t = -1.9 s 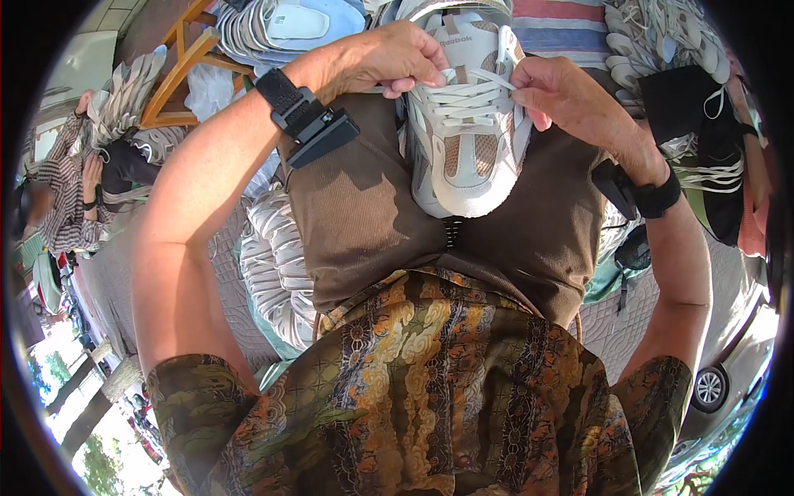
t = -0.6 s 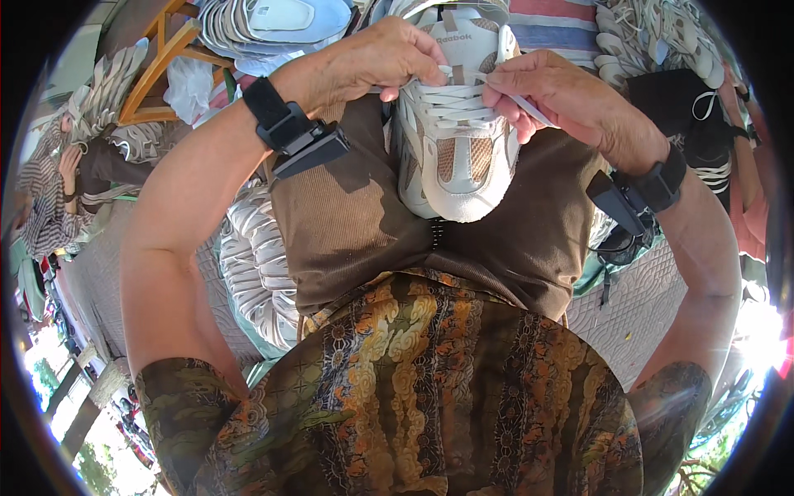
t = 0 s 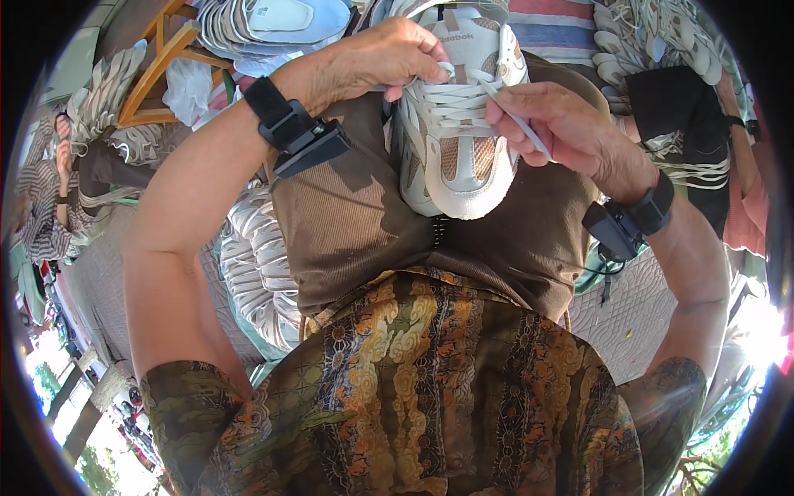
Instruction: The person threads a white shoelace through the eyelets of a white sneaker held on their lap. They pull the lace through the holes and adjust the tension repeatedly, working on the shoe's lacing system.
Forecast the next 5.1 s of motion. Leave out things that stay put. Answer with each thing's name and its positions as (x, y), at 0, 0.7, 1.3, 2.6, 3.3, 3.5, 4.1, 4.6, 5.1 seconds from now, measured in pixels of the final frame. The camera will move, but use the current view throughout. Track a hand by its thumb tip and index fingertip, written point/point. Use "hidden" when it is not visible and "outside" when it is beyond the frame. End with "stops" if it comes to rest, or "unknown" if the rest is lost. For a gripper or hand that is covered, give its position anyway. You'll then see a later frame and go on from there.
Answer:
left hand: (450, 75)/(447, 78) (447, 72)/(439, 74) (451, 83)/(444, 77) (453, 75)/(442, 76) (446, 68)/(447, 72) (451, 65)/(454, 70) (445, 68)/(434, 68) (457, 77)/(446, 74) (455, 70)/(449, 71)
right hand: (500, 92)/(493, 121) (526, 100)/(523, 107) (516, 110)/(514, 100) (538, 28)/(518, 4) (586, 78)/(578, 66) (521, 66)/(515, 46) (511, 97)/(501, 85) (535, 106)/(526, 99) (553, 50)/(549, 44)

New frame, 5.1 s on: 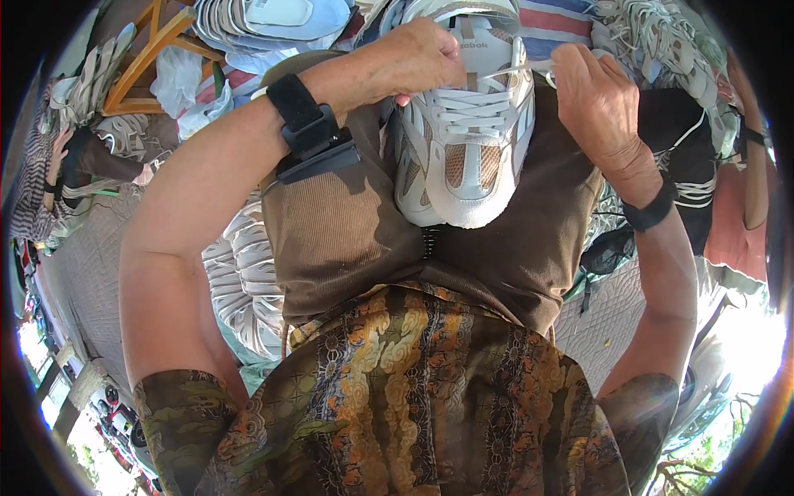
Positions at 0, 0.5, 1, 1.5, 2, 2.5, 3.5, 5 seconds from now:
left hand: (461, 83)/(453, 82) (454, 89)/(448, 86) (458, 86)/(454, 80) (454, 76)/(457, 77) (421, 67)/(416, 68) (420, 65)/(411, 66) (456, 80)/(447, 75) (332, 62)/(330, 63)
right hand: (560, 70)/(558, 65) (522, 75)/(516, 92) (554, 81)/(552, 77) (548, 100)/(547, 103) (558, 134)/(566, 131) (577, 99)/(581, 97) (513, 67)/(513, 57) (583, 115)/(581, 112)

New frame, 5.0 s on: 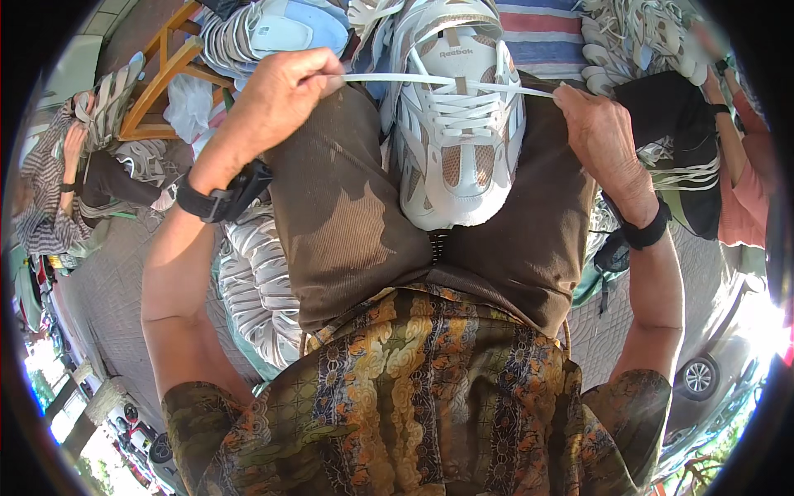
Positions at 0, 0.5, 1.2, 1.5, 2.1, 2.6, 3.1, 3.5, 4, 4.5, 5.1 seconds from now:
white and tan sneaker upper: (464, 130) (465, 126) (466, 109) (464, 108) (473, 124) (457, 112) (456, 113) (464, 114) stops
left hand: (331, 80)/(329, 82) (254, 108)/(251, 95) (184, 199)/(174, 200) (172, 210)/(170, 207) (209, 141)/(218, 129) (385, 60)/(398, 56) (395, 66)/(404, 59) (392, 59)/(403, 54) (402, 67)/(410, 63) (406, 73)/(412, 69) (412, 74)/(415, 72)
right hand: (572, 107)/(569, 104) (653, 146)/(654, 149) (664, 222)/(664, 225) (660, 239)/(659, 240) (630, 160)/(624, 146) (512, 66)/(507, 55) (516, 67)/(509, 60) (520, 69)/(508, 63) (522, 73)/(510, 67) (525, 77)/(509, 68) (520, 72)/(515, 66)

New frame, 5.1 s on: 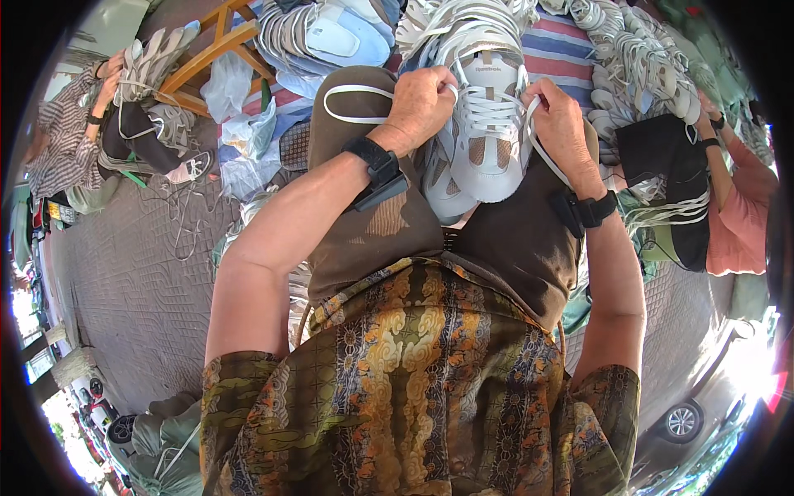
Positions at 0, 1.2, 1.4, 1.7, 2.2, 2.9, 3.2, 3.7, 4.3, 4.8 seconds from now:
white and tan sneaker upper: (489, 129) (486, 132) (487, 135) (486, 138) (486, 137) (483, 143) (465, 148) (476, 139) (495, 127) (487, 131)
white shoelace: (490, 109) (486, 114) (487, 117) (486, 121) (488, 122) (484, 127) (467, 133) (494, 118) (517, 97) (489, 109)
left hand: (449, 89)/(451, 88) (448, 81)/(465, 79) (449, 87)/(467, 82) (447, 89)/(463, 82) (454, 88)/(462, 90) (457, 100)/(454, 93) (442, 102)/(436, 99) (477, 150)/(475, 146) outside (463, 85)/(472, 70)
right hand: (536, 100)/(532, 94) (530, 99)/(513, 82) (525, 97)/(511, 88) (520, 97)/(513, 91) (519, 100)/(519, 100) (510, 106)/(509, 104) (495, 106)/(494, 104) (484, 82)/(487, 82) (502, 44)/(499, 42) (542, 128)/(541, 116)

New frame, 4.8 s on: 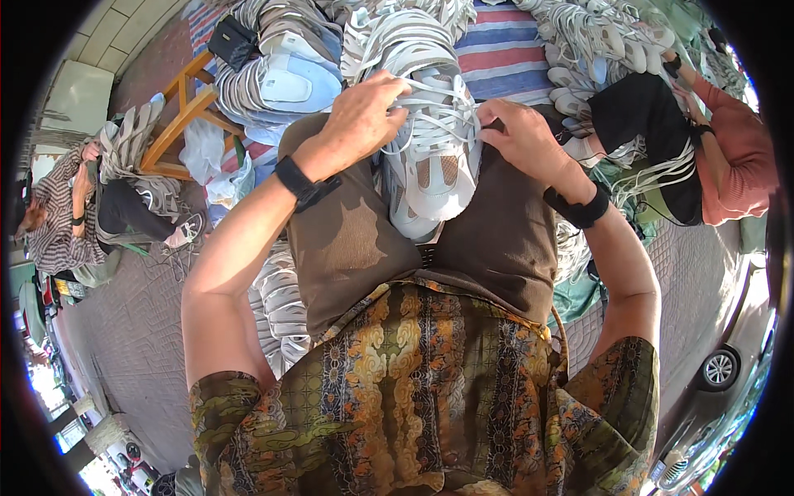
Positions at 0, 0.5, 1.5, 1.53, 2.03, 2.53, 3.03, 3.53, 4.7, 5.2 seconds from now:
left hand: (403, 109)/(408, 92) (405, 105)/(403, 100) (312, 106)/(314, 111) (305, 109)/(307, 115) (232, 159)/(231, 166) (194, 160)/(195, 158) (412, 132)/(397, 127) (395, 114)/(395, 113) (400, 106)/(410, 91) (403, 100)/(405, 97)
right hand: (490, 128)/(488, 116) (478, 72)/(475, 86) (496, 98)/(493, 91) (497, 92)/(493, 84) (473, 110)/(479, 107) (467, 114)/(470, 112) (437, 103)/(426, 93) (438, 98)/(440, 93) (612, 92)/(615, 89) (457, 106)/(451, 94)

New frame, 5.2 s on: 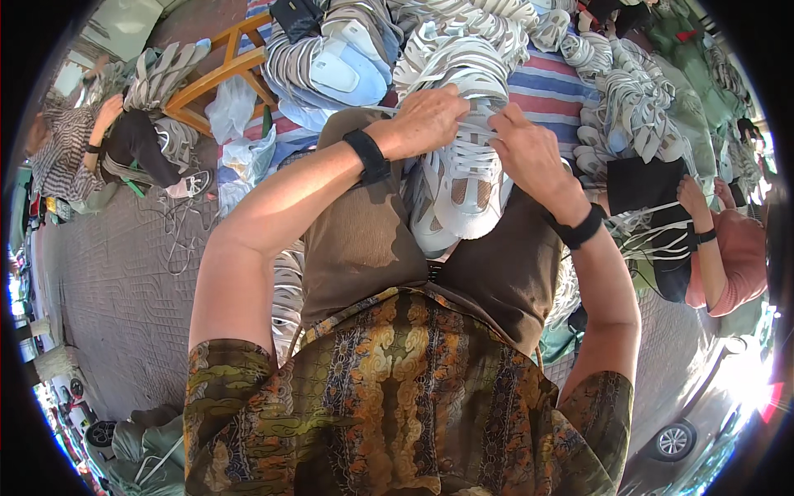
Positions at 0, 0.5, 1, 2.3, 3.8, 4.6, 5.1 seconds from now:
left hand: (452, 121)/(453, 119) (427, 109)/(424, 111) (369, 103)/(366, 105) (234, 123)/(230, 125) (360, 96)/(373, 93) (430, 125)/(439, 122) (433, 124)/(441, 121)
right hand: (499, 142)/(498, 129) (506, 137)/(503, 127) (547, 148)/(544, 144) (644, 244)/(644, 249) (522, 131)/(521, 128) (519, 137)/(510, 129) (517, 135)/(514, 134)

